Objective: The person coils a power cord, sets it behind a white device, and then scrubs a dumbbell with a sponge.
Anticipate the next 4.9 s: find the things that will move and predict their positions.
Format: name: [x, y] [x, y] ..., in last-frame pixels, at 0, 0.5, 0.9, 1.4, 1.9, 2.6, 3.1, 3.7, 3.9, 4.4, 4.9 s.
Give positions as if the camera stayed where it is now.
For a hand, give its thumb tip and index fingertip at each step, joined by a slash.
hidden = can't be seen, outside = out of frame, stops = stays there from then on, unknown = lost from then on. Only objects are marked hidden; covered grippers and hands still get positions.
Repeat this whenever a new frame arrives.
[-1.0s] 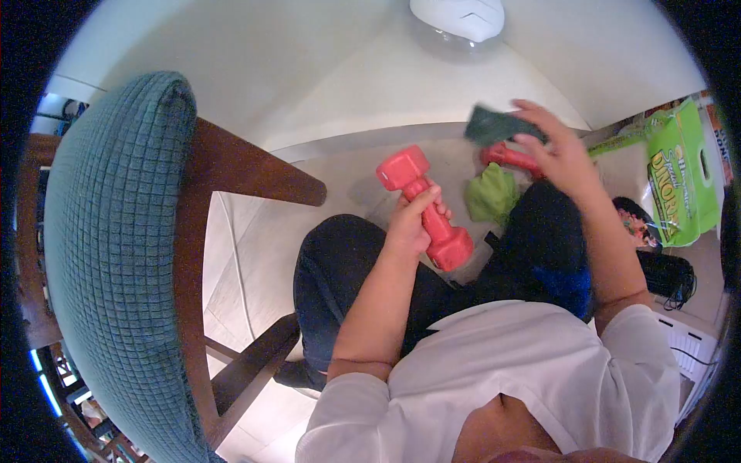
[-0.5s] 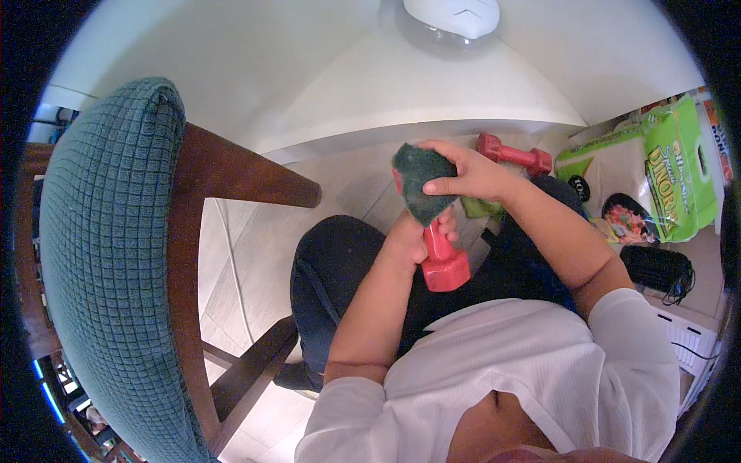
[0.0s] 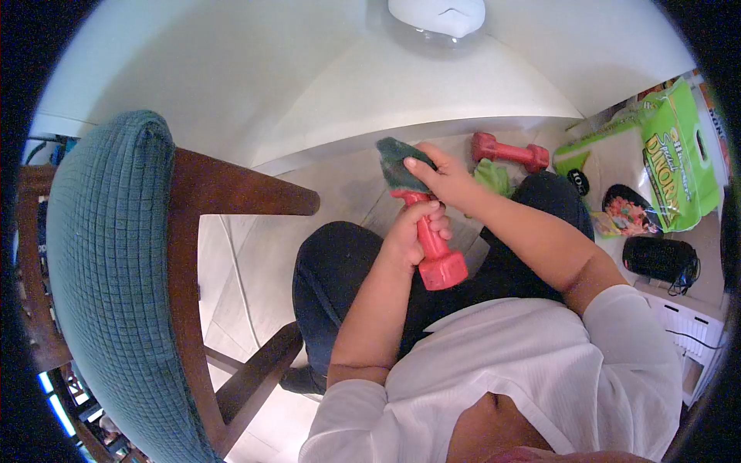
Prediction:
dark green scouring sponge: [405, 164] [449, 128] [399, 175] [434, 128] [417, 181] [413, 176] [410, 169] [403, 176] [404, 170] [428, 138] [414, 177]
left hand: [433, 203]/[430, 208] [425, 205]/[429, 200] [429, 204]/[429, 206] [443, 204]/[439, 205] [436, 198]/[435, 204] [433, 199]/[435, 207] [434, 194]/[434, 200] [439, 197]/[436, 200] [441, 200]/[437, 199] [449, 205]/[440, 204] [447, 206]/[445, 205]
right hand: [408, 162]/[407, 157] [454, 103]/[426, 115] [403, 172]/[398, 159] [442, 113]/[420, 125] [419, 188]/[413, 155] [416, 179]/[413, 156] [414, 166]/[410, 160] [410, 184]/[402, 159] [402, 166]/[403, 161] [426, 118]/[421, 128] [408, 175]/[407, 163]

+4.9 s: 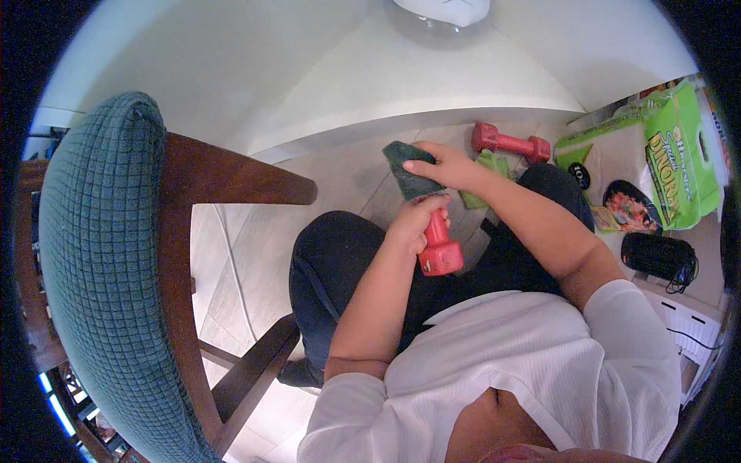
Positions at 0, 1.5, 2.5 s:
dark green scouring sponge: [412, 169] [403, 171] [403, 144]
right hand: [406, 167]/[405, 154] [397, 161]/[406, 158] [397, 134]/[411, 145]

